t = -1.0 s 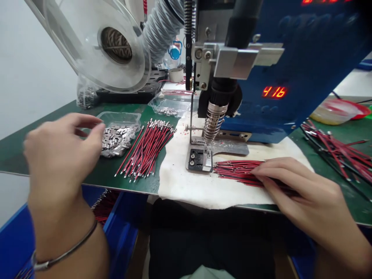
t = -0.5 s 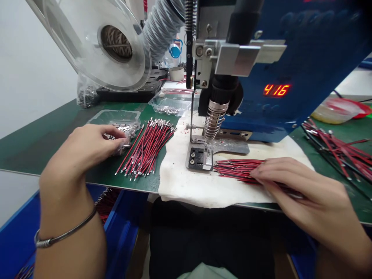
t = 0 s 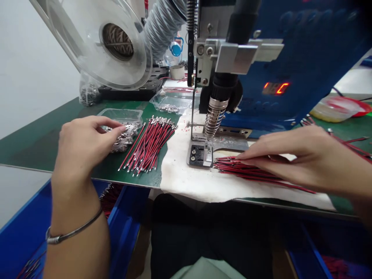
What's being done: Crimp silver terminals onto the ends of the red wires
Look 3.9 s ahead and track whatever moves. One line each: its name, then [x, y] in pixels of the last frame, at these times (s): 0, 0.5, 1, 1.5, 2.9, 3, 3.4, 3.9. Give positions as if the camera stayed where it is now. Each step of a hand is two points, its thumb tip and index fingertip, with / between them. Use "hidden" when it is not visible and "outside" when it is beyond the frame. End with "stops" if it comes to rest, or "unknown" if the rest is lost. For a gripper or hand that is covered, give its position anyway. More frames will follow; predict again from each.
small silver terminal: hidden [178, 127] [191, 127] [191, 138] [204, 143] stops
short red wire: [241, 160] [227, 150] [220, 150] stops
left hand: [127, 122]/[122, 129] [182, 123]/[178, 123] [193, 124]/[188, 129] [192, 135]/[193, 128] [203, 140]/[204, 142] stops
right hand: [247, 162]/[237, 167] [219, 148]/[220, 153] [216, 147]/[215, 155] [216, 147]/[217, 156] [215, 147]/[218, 156] [215, 147]/[217, 155] stops

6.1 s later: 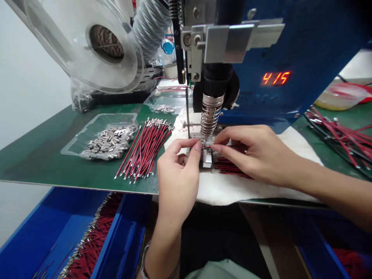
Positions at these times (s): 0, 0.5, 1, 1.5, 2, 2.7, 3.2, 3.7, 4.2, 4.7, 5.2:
right hand: [215, 147]/[216, 156] [214, 145]/[214, 153] [212, 144]/[214, 153] [207, 143]/[213, 153] [213, 145]/[214, 154] stops

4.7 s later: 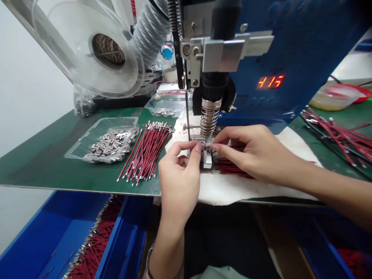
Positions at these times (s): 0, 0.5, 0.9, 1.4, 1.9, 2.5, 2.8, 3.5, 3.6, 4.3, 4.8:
right hand: [210, 146]/[214, 155] [211, 146]/[213, 154] [211, 146]/[212, 154] [212, 147]/[214, 155] [211, 146]/[213, 154] [211, 147]/[213, 154] [210, 146]/[214, 154] [210, 147]/[213, 154] [210, 149]/[212, 155] [215, 148]/[212, 156] [217, 149]/[212, 156]

